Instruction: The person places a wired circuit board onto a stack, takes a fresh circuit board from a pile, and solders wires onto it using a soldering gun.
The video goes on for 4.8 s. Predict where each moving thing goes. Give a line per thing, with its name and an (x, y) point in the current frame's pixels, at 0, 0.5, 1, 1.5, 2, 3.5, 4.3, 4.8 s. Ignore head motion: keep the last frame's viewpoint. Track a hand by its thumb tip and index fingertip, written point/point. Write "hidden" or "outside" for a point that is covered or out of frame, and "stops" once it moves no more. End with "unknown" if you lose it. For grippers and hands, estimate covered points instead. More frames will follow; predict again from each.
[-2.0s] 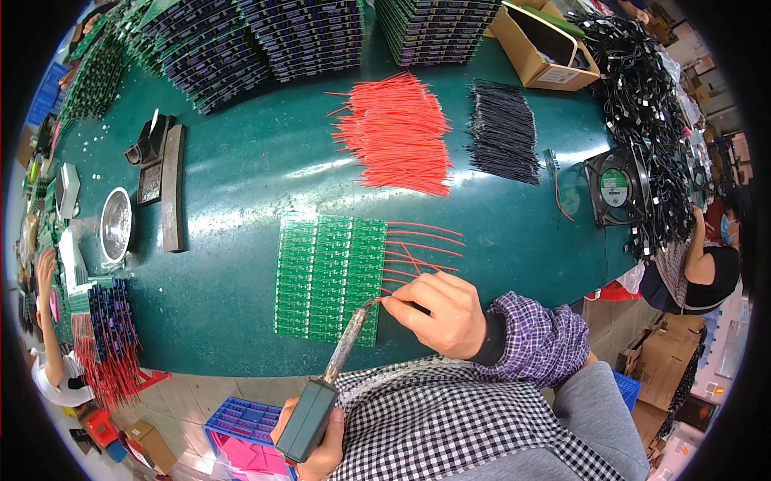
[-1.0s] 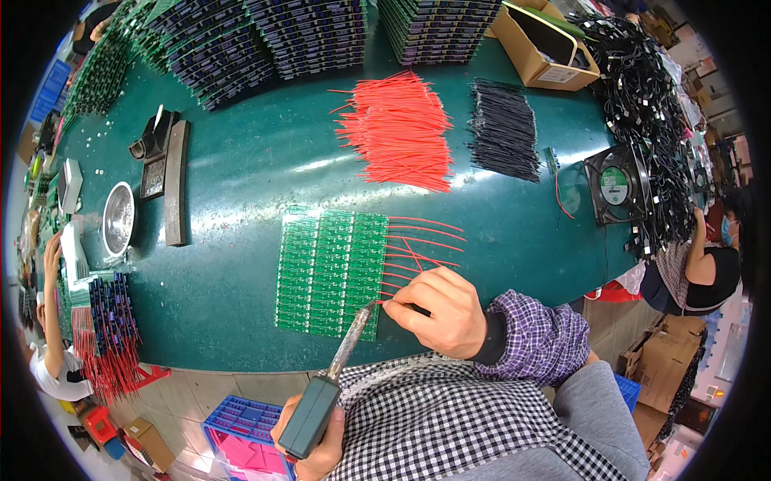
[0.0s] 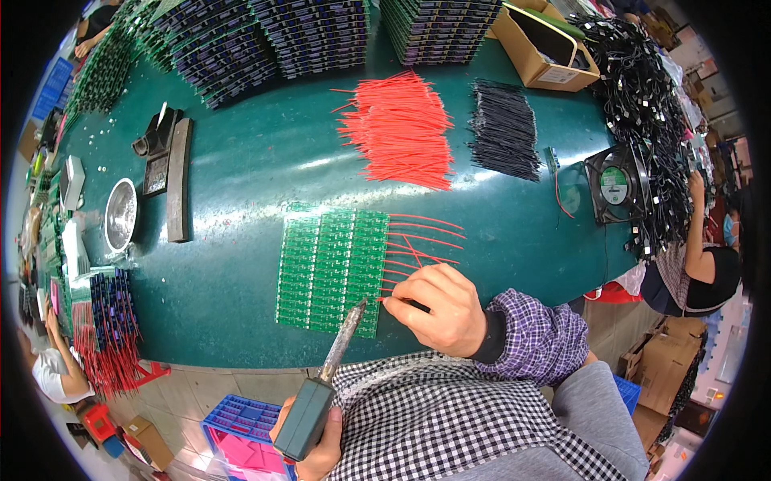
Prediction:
soldering gun: (319, 393) (324, 395) (326, 395) (321, 397) (315, 394) (288, 378) (300, 382) (299, 390)
red wire: (381, 299) (381, 307) (381, 307) (383, 306) (415, 310) stops
small bunch of red wires: hidden hidden hidden hidden hidden (390, 153) (408, 171) (404, 195)
left hand: (332, 410)/(309, 398) (333, 414)/(311, 402) (342, 415)/(325, 401) (332, 413)/(309, 401) (333, 410)/(313, 394) (322, 407)/(303, 388) (322, 401)/(301, 382) (323, 408)/(301, 390)
right hand: (403, 314)/(395, 302) (403, 321)/(396, 311) (403, 321)/(398, 310) (402, 320)/(398, 311) (416, 268)/(419, 262) (400, 163)/(395, 156) (436, 194)/(429, 185) (428, 199)/(432, 204)

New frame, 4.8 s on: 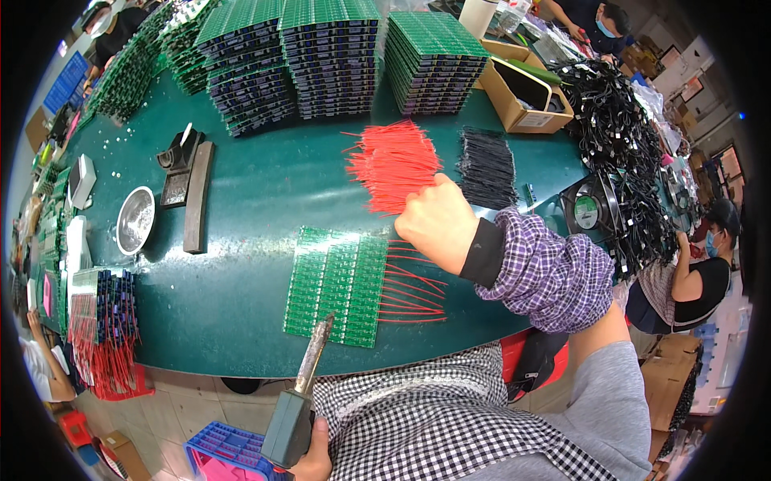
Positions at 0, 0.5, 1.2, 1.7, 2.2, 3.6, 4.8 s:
soldering gun: (296, 402) (297, 404) (306, 416) (321, 416) stops
small bunch of red wires: (399, 225) (396, 237) (369, 320) (373, 322) (374, 322) (375, 326) (374, 331)
left hand: (319, 419)/(298, 402) (317, 418)/(298, 405) (323, 435)/(298, 421) (335, 436)/(313, 421) (333, 433)/(321, 425) (336, 436)/(313, 421) (333, 438)/(322, 429)
right hand: (419, 229)/(423, 233) (415, 240)/(424, 236) (394, 331)/(382, 321) (396, 342)/(386, 329) (397, 341)/(387, 329) (397, 342)/(390, 331) (397, 347)/(388, 335)

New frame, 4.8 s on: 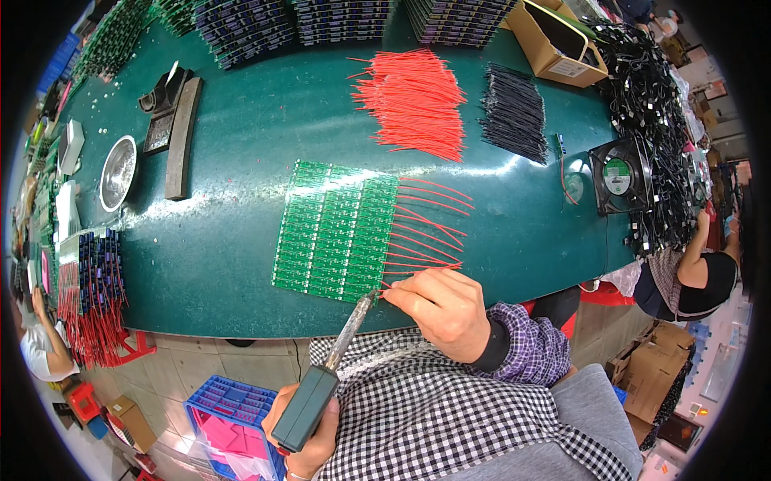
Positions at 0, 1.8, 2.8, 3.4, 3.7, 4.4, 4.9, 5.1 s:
soldering gun: (322, 381) (321, 388) (306, 391) (298, 292) (297, 264) (307, 234) stops
small bunch of red wires: (381, 292) (380, 301) (381, 305) (417, 301) stops
left hand: (329, 404)/(318, 395) (330, 409)/(310, 394) (317, 407)/(293, 395) (308, 392)/(289, 352) (296, 378)/(282, 335) (294, 323)/(298, 335) (300, 310)/(301, 320) (301, 315)/(304, 336)
right hand: (405, 307)/(396, 293) (404, 316)/(394, 303) (405, 319)/(394, 307) (400, 306)/(389, 297) (422, 280)/(420, 275) (470, 121)/(465, 110) (487, 140)/(488, 122) (495, 142)/(495, 125)

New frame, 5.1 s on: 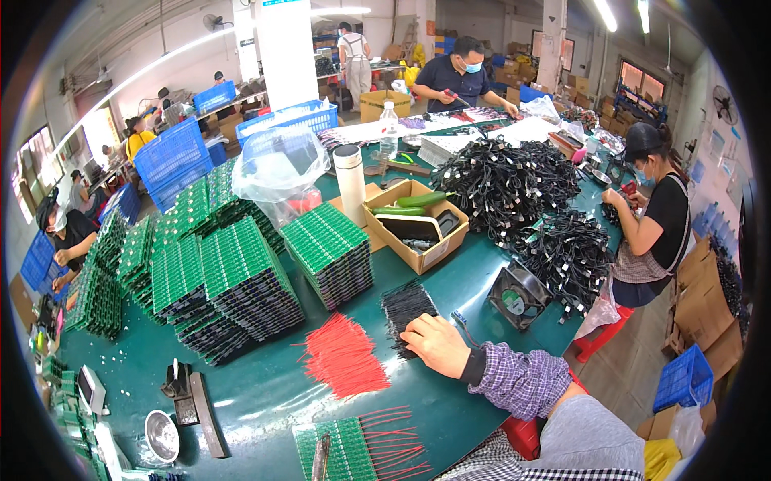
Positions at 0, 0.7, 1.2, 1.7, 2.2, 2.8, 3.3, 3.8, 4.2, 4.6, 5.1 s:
soldering gun: (320, 461) (320, 461) (322, 463) outside (324, 479) outside outside outside outside outside outside
small bunch of black wires: (406, 343) (413, 346) (416, 346) (414, 345) (385, 371) (386, 372) (388, 369) (392, 374) (364, 409) (364, 419) (363, 420)
right hand: (411, 349)/(404, 339) (419, 356)/(416, 347) (421, 355)/(421, 350) (424, 348)/(419, 343) (403, 383)/(407, 378) (401, 387)/(404, 382) (406, 385)/(408, 379) (411, 388)/(413, 381) (386, 408)/(373, 403) (385, 422)/(369, 415) (386, 426)/(371, 417)

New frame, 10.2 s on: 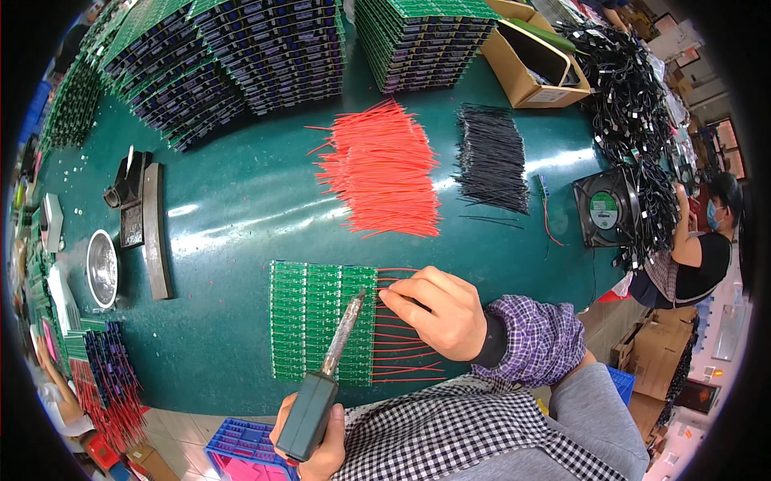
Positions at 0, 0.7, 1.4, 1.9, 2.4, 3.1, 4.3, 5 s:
soldering gun: (320, 384) (327, 383) (319, 389) (326, 390) (327, 390) (321, 397) (323, 402) (324, 403)
small bunch of black wires: (381, 291) (379, 292) (381, 297) (379, 301) (378, 301) (381, 309) (378, 309) (377, 318)
left hand: (341, 407)/(318, 385) (343, 409)/(322, 386) (338, 412)/(317, 393) (342, 413)/(320, 396) (345, 415)/(325, 398) (341, 419)/(318, 402) (345, 423)/(320, 406) (341, 424)/(320, 410)
right hand: (405, 313)/(393, 293) (402, 312)/(393, 294) (405, 315)/(395, 297) (404, 321)/(393, 304) (403, 318)/(392, 303) (405, 327)/(395, 311) (403, 327)/(390, 312) (403, 338)/(390, 322)

